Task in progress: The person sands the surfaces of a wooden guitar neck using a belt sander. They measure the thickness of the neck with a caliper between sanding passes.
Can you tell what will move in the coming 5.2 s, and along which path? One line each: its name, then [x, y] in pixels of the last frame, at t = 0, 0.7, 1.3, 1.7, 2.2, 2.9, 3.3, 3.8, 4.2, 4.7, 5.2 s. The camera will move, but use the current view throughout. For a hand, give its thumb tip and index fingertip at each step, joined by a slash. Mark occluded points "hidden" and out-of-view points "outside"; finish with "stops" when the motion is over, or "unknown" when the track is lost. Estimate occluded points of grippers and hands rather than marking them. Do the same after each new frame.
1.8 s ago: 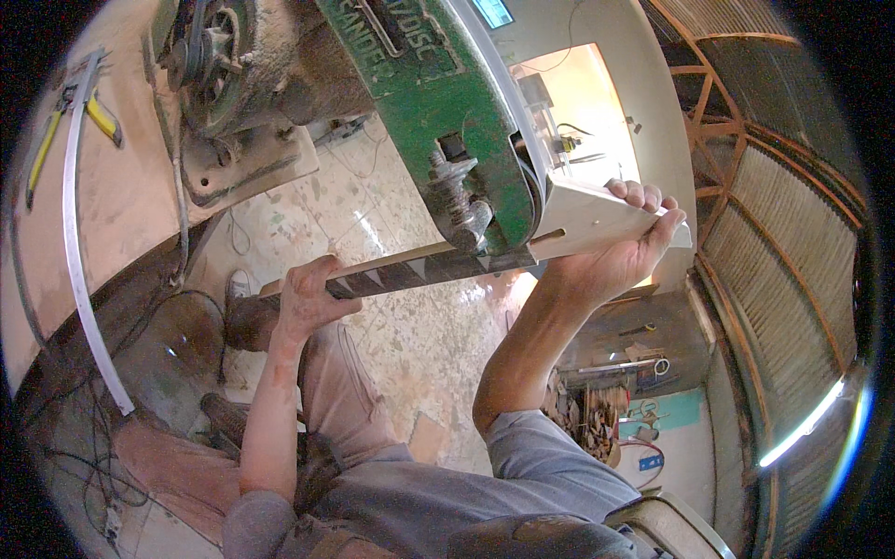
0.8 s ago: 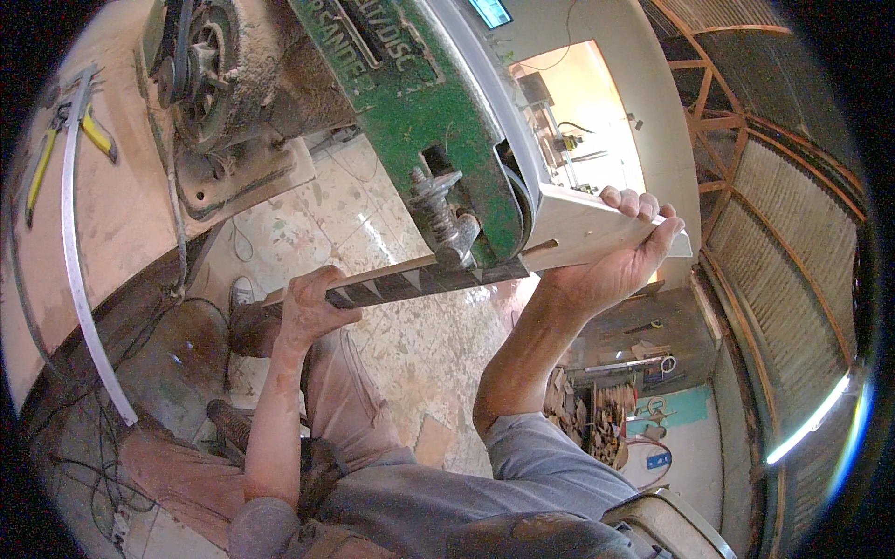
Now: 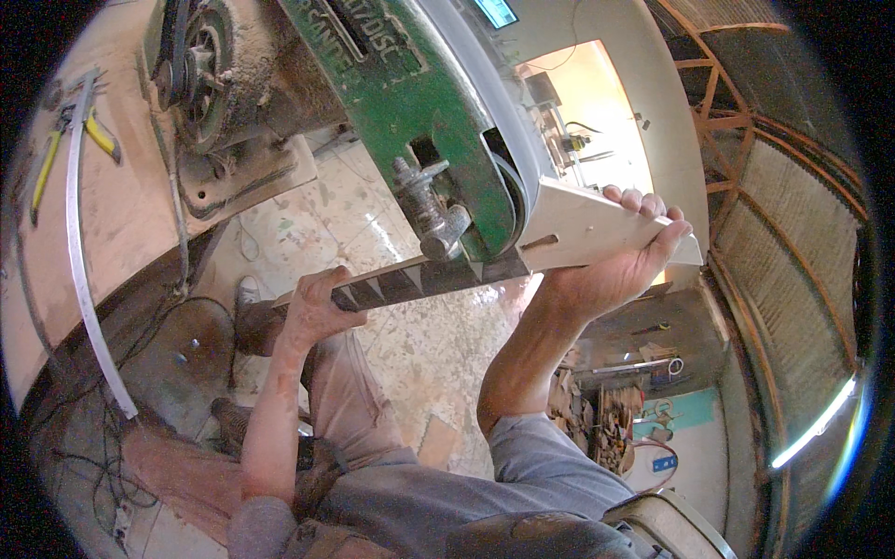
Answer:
wooden guitar neck: [447, 275] [481, 252] [471, 255] [468, 256] [468, 255] [462, 256] [459, 256] [456, 258] [453, 260] [472, 271] [484, 255]
left hand: [354, 319]/[345, 275] [373, 305]/[354, 270] [366, 304]/[348, 266] [369, 309]/[352, 266] [370, 306]/[353, 267] [368, 306]/[351, 268] [367, 308]/[349, 265] [364, 307]/[346, 263] [362, 310]/[347, 267] [369, 314]/[352, 283] [363, 299]/[350, 280]
right hand: [684, 235]/[669, 215] [709, 185]/[690, 165] [714, 198]/[692, 176] [711, 197]/[692, 175] [713, 200]/[682, 177] [702, 194]/[678, 182] [695, 195]/[673, 185] [694, 199]/[669, 187] [696, 207]/[660, 191] [667, 220]/[643, 206] [677, 195]/[663, 178]

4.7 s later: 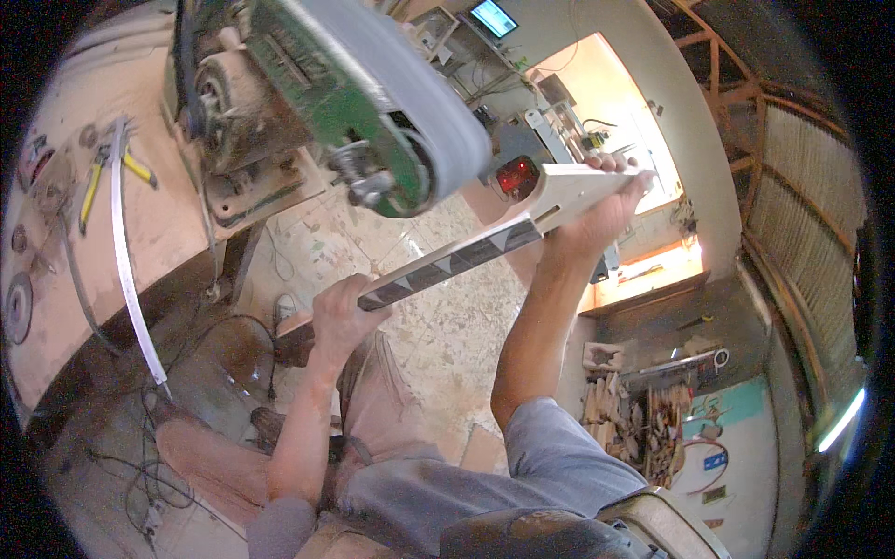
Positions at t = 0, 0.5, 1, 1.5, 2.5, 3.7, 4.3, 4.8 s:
wooden guitar neck: [466, 256] [471, 238] [457, 220] [445, 230] [457, 222] [485, 295] [474, 286] [480, 275]
left hand: [383, 310]/[365, 282] [373, 294]/[358, 275] [375, 284]/[353, 266] [376, 293]/[353, 273] [392, 299]/[371, 266] [424, 342]/[434, 303] [430, 348]/[420, 311] [420, 348]/[408, 319]
right hand: [650, 179]/[622, 169] [660, 154]/[639, 139] [683, 128]/[647, 102] [669, 132]/[633, 106] [670, 117]/[639, 104] [548, 274]/[549, 231] [542, 252]/[522, 223] [596, 184]/[570, 159]

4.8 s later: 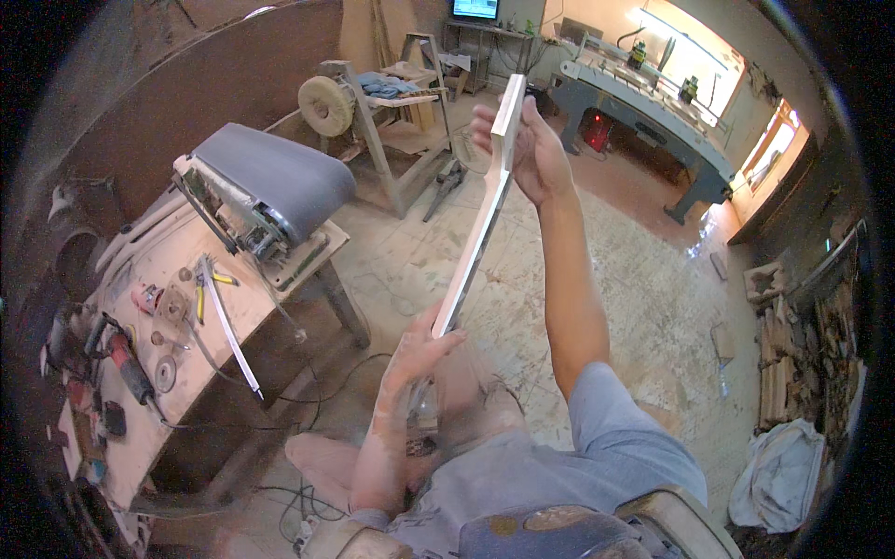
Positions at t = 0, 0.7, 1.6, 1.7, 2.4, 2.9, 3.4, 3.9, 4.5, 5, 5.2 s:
wooden guitar neck: [475, 249] [410, 184] [421, 221] [420, 220] [415, 220] [451, 220] [497, 233] [566, 225] [595, 228] [461, 121] [442, 116]
left hand: [462, 333]/[455, 311] [422, 260]/[406, 253] [439, 294]/[424, 272] [440, 294]/[424, 268] [439, 291]/[431, 275] [445, 291]/[429, 275] [498, 306]/[470, 263] [453, 201]/[451, 168] [449, 168]/[459, 143] [265, 156]/[249, 129] [305, 136]/[253, 119]
right hand: [527, 101]/[495, 98] outside [393, 66]/[414, 54] [390, 70]/[413, 55] [389, 70]/[435, 49] [501, 114]/[487, 113] [509, 201]/[498, 202] [548, 180]/[542, 181] [566, 235]/[562, 179] [490, 139]/[407, 85] [476, 136]/[401, 79]

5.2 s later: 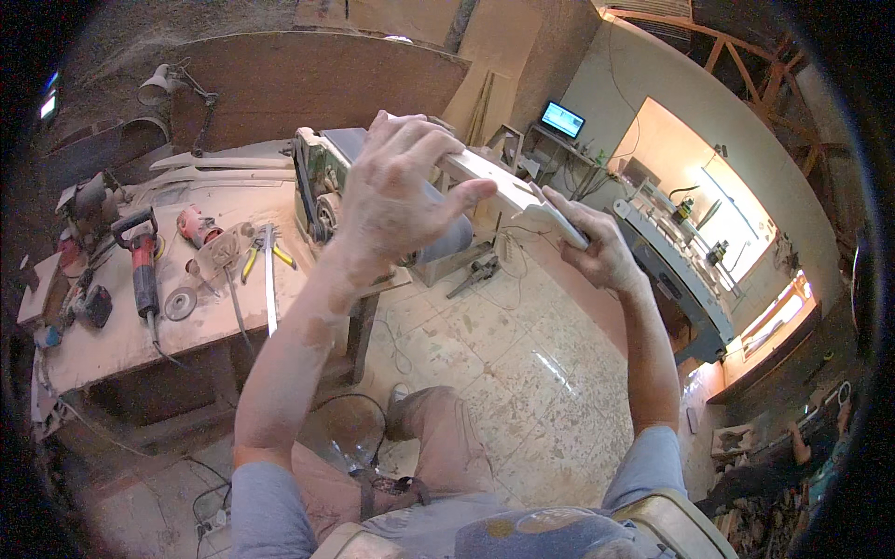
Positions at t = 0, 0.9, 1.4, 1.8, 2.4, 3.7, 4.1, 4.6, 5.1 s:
wooden guitar neck: [566, 226] [552, 216] [546, 160] [540, 156] [545, 157] [534, 153] [536, 156] [534, 148] [529, 148]
left hand: [489, 193]/[456, 155] [416, 171]/[427, 143] [385, 158]/[388, 145] [383, 161]/[384, 149] [380, 153]/[386, 146] [385, 144]/[373, 144] stops
right hand: [566, 246]/[544, 185] [543, 230]/[514, 179] [516, 177]/[456, 158] [499, 166]/[440, 164] [504, 167]/[444, 160] [487, 164]/[440, 155] [490, 169]/[441, 161] [483, 162]/[441, 154] [479, 159]/[439, 150]

